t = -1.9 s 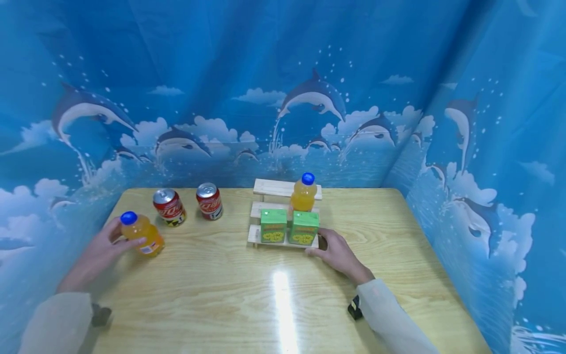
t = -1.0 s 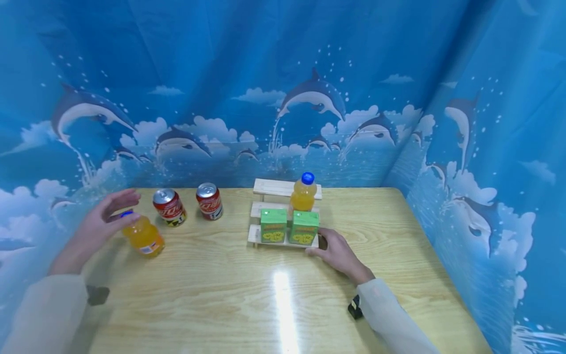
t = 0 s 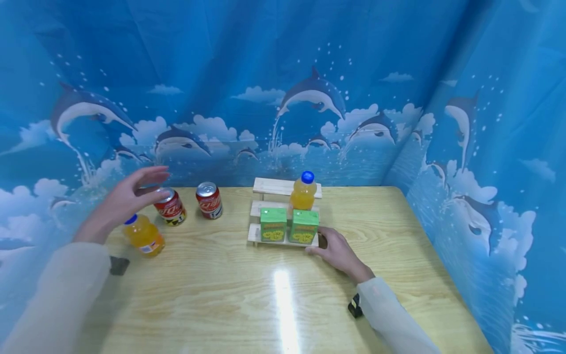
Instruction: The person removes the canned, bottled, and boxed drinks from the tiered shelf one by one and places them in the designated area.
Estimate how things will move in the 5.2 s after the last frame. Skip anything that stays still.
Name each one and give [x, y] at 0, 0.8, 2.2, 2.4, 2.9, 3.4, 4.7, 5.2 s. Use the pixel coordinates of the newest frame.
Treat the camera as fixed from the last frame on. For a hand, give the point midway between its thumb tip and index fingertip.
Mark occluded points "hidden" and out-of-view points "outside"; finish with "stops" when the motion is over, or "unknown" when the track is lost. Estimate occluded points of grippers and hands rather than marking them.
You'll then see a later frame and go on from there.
left hand: [167, 178] [214, 177] [282, 178] [288, 179] [303, 180] [310, 184] [306, 185] [297, 182]

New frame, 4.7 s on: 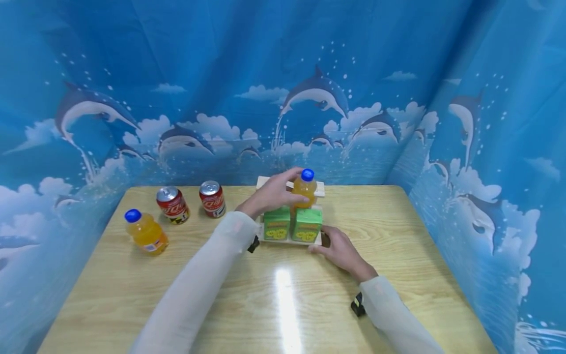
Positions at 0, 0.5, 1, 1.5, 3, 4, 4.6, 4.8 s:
orange drink bottle with blue cap: [304, 191] [296, 187] [289, 184] [280, 180] [225, 188] [201, 203] [192, 213] [193, 216]
left hand: [309, 184] [301, 181] [293, 177] [284, 171] [227, 175] [202, 189] [191, 199] [189, 201]

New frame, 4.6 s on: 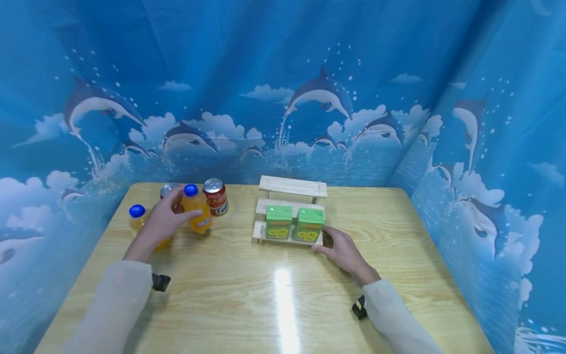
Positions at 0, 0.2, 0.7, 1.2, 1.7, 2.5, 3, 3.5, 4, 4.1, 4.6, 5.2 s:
left hand: [195, 196] [192, 198] [193, 205] [189, 204] [192, 200] [197, 186] [206, 176] unknown

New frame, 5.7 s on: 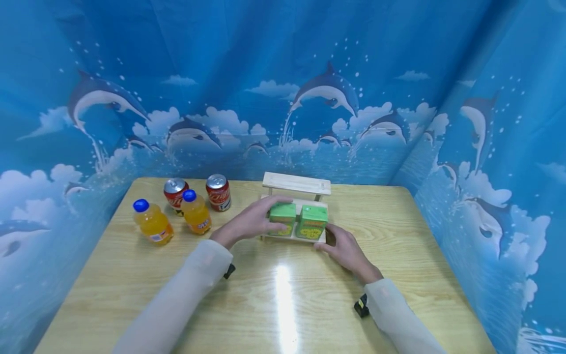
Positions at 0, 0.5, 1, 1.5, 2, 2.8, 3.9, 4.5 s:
green juice box: [282, 219] [282, 220] [281, 220] [272, 217] [259, 214] [231, 218] [211, 228] [194, 234]
left hand: [289, 214] [288, 213] [286, 212] [278, 209] [262, 205] [234, 207] [213, 216] [196, 223]

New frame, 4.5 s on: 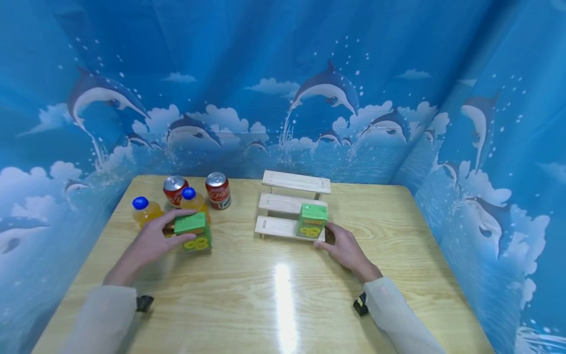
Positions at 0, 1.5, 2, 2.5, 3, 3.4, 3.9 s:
green juice box: [194, 232] [162, 244] stops
left hand: [195, 221] [164, 234] [161, 236] [163, 232] [165, 227] [175, 222] [203, 216]

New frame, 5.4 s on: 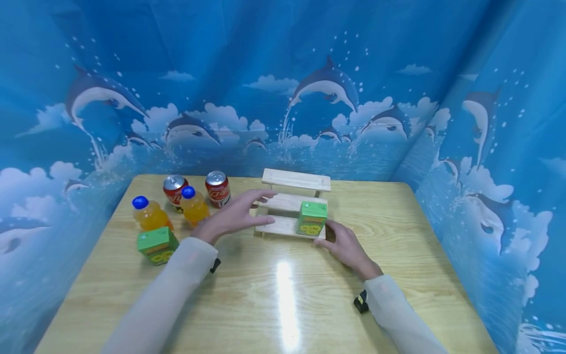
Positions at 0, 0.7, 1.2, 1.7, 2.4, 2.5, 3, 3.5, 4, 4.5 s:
green juice box: [312, 218] [312, 218] [312, 218] [313, 218] [312, 219] [310, 219] [297, 218] [275, 216] [257, 215] [243, 216]
left hand: [275, 206] [293, 206] [308, 210] [318, 214] [316, 213] [315, 213] [302, 211] [279, 208] [259, 206] [245, 207]

